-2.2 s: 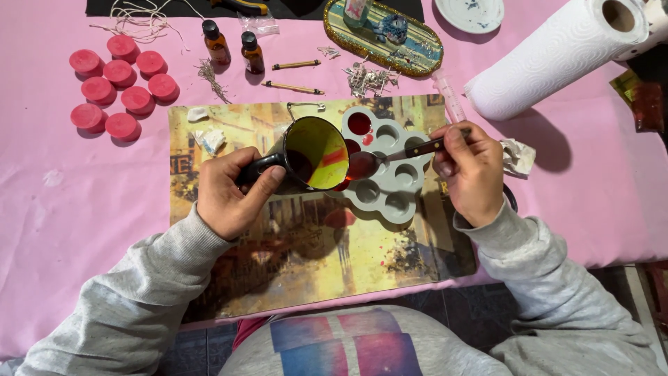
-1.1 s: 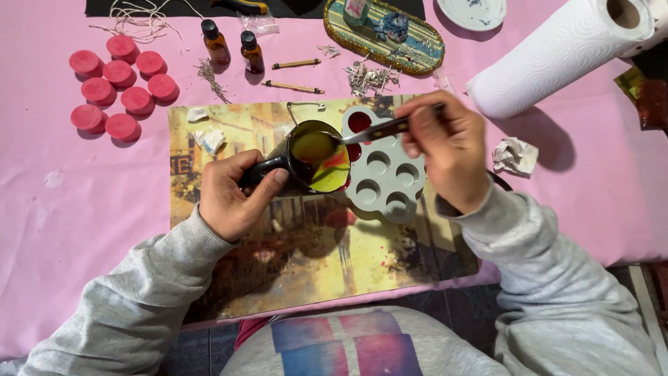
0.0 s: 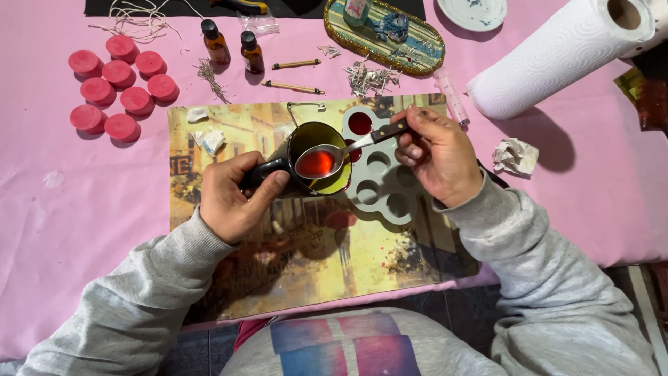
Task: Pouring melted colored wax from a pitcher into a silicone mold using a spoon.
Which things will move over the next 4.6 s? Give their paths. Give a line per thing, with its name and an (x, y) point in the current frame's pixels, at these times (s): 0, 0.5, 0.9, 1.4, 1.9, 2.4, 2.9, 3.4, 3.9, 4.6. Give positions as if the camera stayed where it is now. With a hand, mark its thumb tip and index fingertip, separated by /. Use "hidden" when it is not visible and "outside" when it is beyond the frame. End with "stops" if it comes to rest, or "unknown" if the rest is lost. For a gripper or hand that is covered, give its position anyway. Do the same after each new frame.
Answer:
metal spoon with dark handle: (361, 143) (387, 138) (400, 138) (415, 138) (401, 160) (411, 154) (356, 146) (339, 157) (356, 146) (401, 135)
right hand: (413, 104)/(396, 115) (444, 103)/(427, 112) (457, 105)/(439, 115) (475, 110)/(459, 120) (448, 136)/(433, 147) (472, 124)/(455, 136) (394, 128)/(383, 131) (364, 130)/(354, 139) (411, 109)/(394, 119) (461, 102)/(443, 112)

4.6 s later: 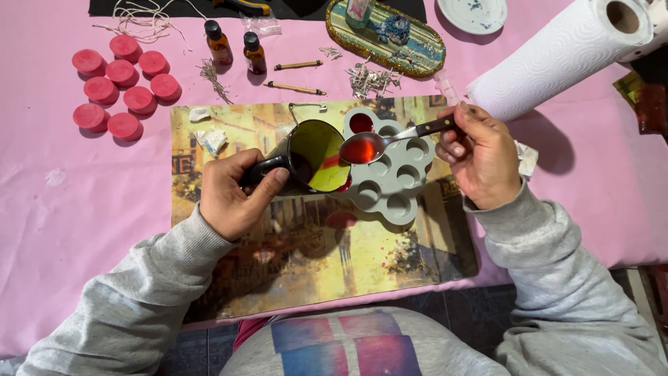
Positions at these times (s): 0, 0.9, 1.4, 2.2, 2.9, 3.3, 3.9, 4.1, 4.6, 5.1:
metal spoon with dark handle: (403, 135) (405, 157) (409, 162) (341, 155) (359, 142) (385, 139) (421, 135) (412, 146) (402, 163) (417, 144)
right hand: (463, 102)/(445, 112) (456, 132)/(442, 140) (461, 142)/(445, 149) (364, 132)/(354, 135) (414, 107)/(397, 115) (443, 105)/(425, 114) (481, 108)/(463, 118) (471, 121)/(453, 129) (450, 144)/(436, 151) (480, 119)/(462, 130)

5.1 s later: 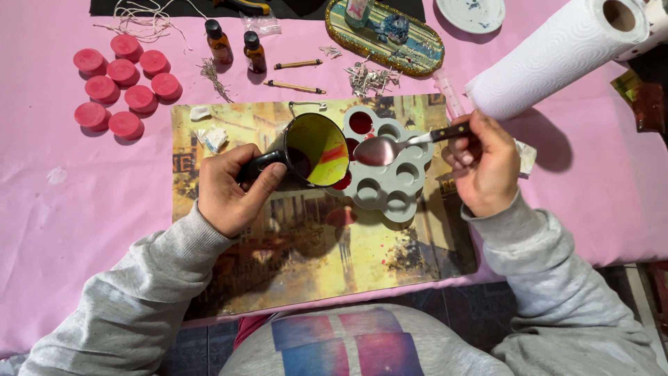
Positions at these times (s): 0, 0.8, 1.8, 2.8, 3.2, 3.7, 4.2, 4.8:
metal spoon with dark handle: (416, 140) (340, 154) (383, 136) (412, 142) (400, 150) (410, 154) (359, 141) (340, 151)
right hand: (479, 114)/(461, 125) (365, 130)/(354, 137) (441, 104)/(423, 112) (470, 117)/(452, 124) (455, 124)/(441, 130) (462, 133)/(444, 141) (406, 115)/(392, 121) (369, 120)/(356, 132)

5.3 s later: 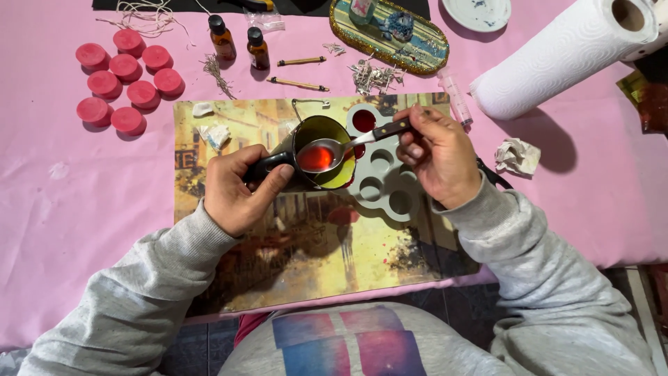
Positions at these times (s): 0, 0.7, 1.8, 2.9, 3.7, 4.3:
metal spoon with dark handle: (362, 139) (401, 133) (402, 159) (396, 131) (346, 145) (382, 133)
right hand: (418, 105)/(400, 113) (462, 100)/(444, 110) (451, 144)/(436, 149) (462, 80)/(441, 96) (377, 109)/(366, 122) (442, 97)/(423, 107)

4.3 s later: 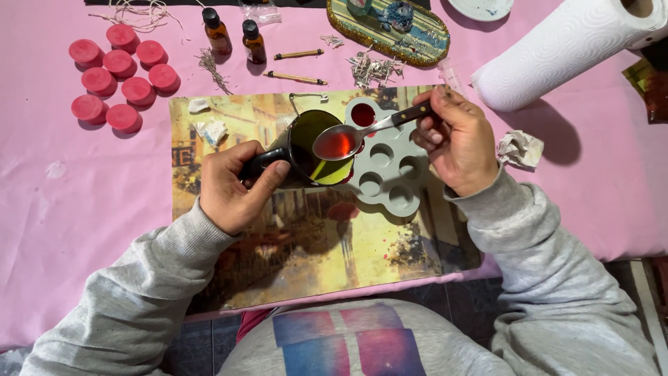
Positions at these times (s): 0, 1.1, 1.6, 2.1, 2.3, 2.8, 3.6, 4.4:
metal spoon with dark handle: (379, 125) (406, 148) (411, 143) (365, 130) (343, 133) (342, 144) (383, 131) (415, 139)
right hand: (440, 87)/(420, 98) (461, 119)/(446, 127) (472, 115)/(454, 128) (431, 89)/(408, 100) (372, 119)/(361, 117) (381, 111)/(368, 123) (442, 95)/(423, 106) (476, 110)/(457, 118)

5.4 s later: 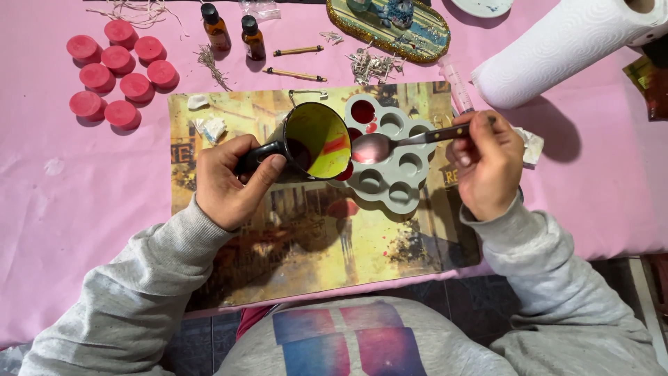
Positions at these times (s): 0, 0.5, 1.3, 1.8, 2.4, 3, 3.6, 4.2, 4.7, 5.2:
metal spoon with dark handle: (416, 139) (365, 133) (365, 132) (400, 124) (410, 136) (401, 168) (386, 124) (341, 145) (357, 131) (386, 127)
right hand: (480, 114)/(460, 124) (422, 99)/(403, 108) (424, 95)/(404, 105) (462, 89)/(443, 98) (468, 107)/(451, 118) (442, 165)/(432, 161) (453, 90)/(428, 102) (371, 115)/(358, 125) (415, 93)/(396, 105) (447, 92)/(428, 102)

